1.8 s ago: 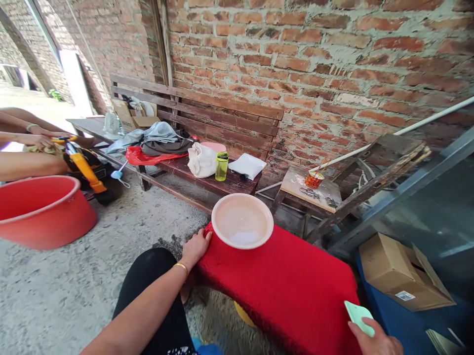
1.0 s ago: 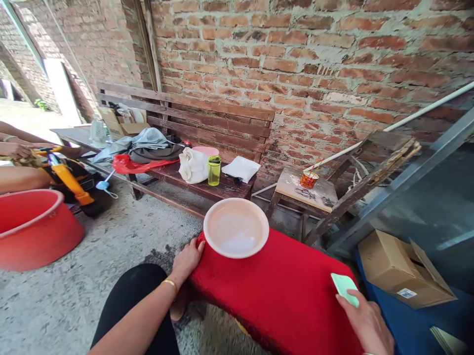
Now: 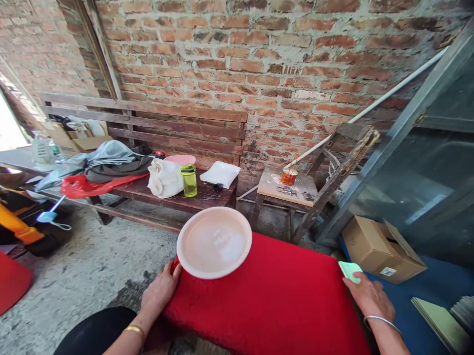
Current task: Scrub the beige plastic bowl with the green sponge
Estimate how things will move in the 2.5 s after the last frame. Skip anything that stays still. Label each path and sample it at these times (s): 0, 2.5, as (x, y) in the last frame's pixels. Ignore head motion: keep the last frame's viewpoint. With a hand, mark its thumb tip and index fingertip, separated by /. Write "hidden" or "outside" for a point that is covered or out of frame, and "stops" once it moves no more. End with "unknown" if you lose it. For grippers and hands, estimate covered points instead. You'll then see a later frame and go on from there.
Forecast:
light green scrub brush: (351, 272) (254, 298)
right hand: (347, 274)/(354, 273) (241, 311)/(244, 296)

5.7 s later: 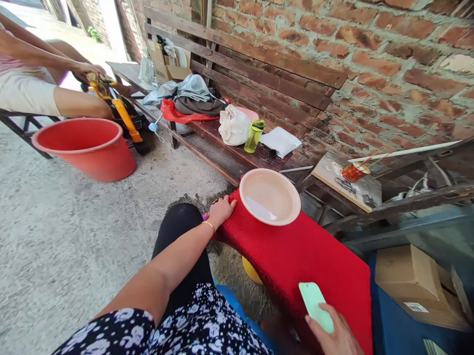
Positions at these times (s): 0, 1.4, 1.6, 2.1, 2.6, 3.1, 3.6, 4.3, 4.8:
light green scrub brush: (315, 306) (289, 287) (324, 321) (339, 346) (323, 320) (334, 329) (353, 347) outside outside
right hand: (312, 312)/(317, 305) (290, 302)/(292, 291) (323, 334)/(325, 325) outside/(341, 349) (330, 340)/(325, 325) (343, 353)/(335, 335) outside/(354, 354) outside outside

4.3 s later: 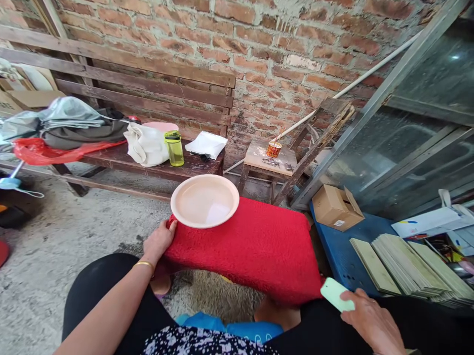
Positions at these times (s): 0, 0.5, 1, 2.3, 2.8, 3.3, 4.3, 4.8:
light green scrub brush: (337, 295) (334, 286) (342, 292) (336, 294) (232, 251) (216, 247) hidden hidden
right hand: (352, 310)/(342, 299) (348, 299)/(337, 290) (358, 309)/(344, 299) (344, 310)/(331, 296) (237, 260)/(234, 251) (215, 255)/(215, 246) unknown

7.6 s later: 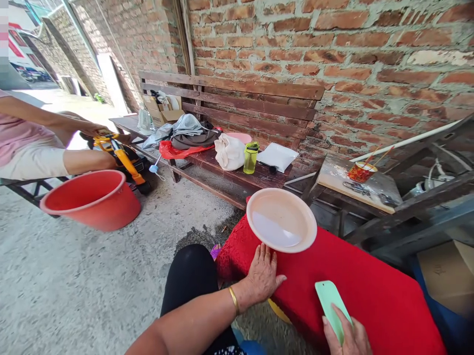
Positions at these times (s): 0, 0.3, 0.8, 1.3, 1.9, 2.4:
light green scrub brush: (333, 307) (332, 308) (332, 308) (326, 304) (314, 298) (322, 296)
left hand: (286, 279)/(274, 253) (287, 279)/(275, 253) (289, 284)/(282, 261) outside/(303, 353) outside/(267, 351) (287, 276)/(291, 273)
right hand: (325, 323)/(333, 304) (325, 324)/(333, 306) (325, 322)/(332, 305) (321, 317)/(323, 300) (309, 310)/(312, 293) (320, 309)/(322, 296)

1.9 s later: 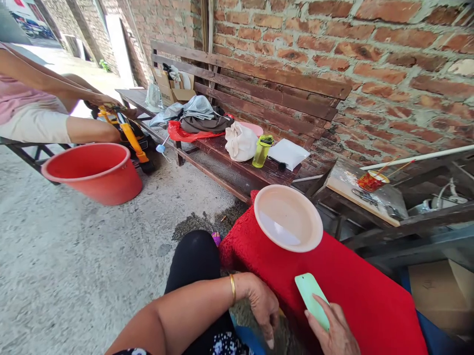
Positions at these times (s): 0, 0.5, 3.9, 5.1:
light green scrub brush: (313, 298) (320, 297) (327, 284) (320, 233)
left hand: (262, 350)/(263, 340) (289, 274)/(292, 271) (229, 230)/(231, 235) (232, 230)/(226, 227)
right hand: (307, 308)/(310, 292) (317, 308)/(319, 296) (321, 295)/(323, 283) (319, 239)/(319, 234)

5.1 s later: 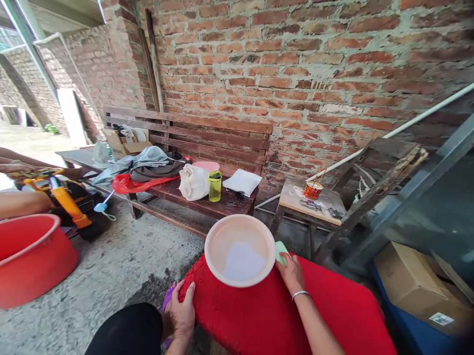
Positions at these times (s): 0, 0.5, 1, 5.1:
light green scrub brush: (281, 252) (393, 312) (321, 300) (387, 333)
left hand: (190, 283)/(184, 281) (189, 281)/(182, 281) (190, 280)/(184, 279) (205, 274)/(199, 268)
right hand: (280, 260)/(281, 254) (389, 307)/(394, 314) (324, 315)/(321, 302) (381, 338)/(382, 335)

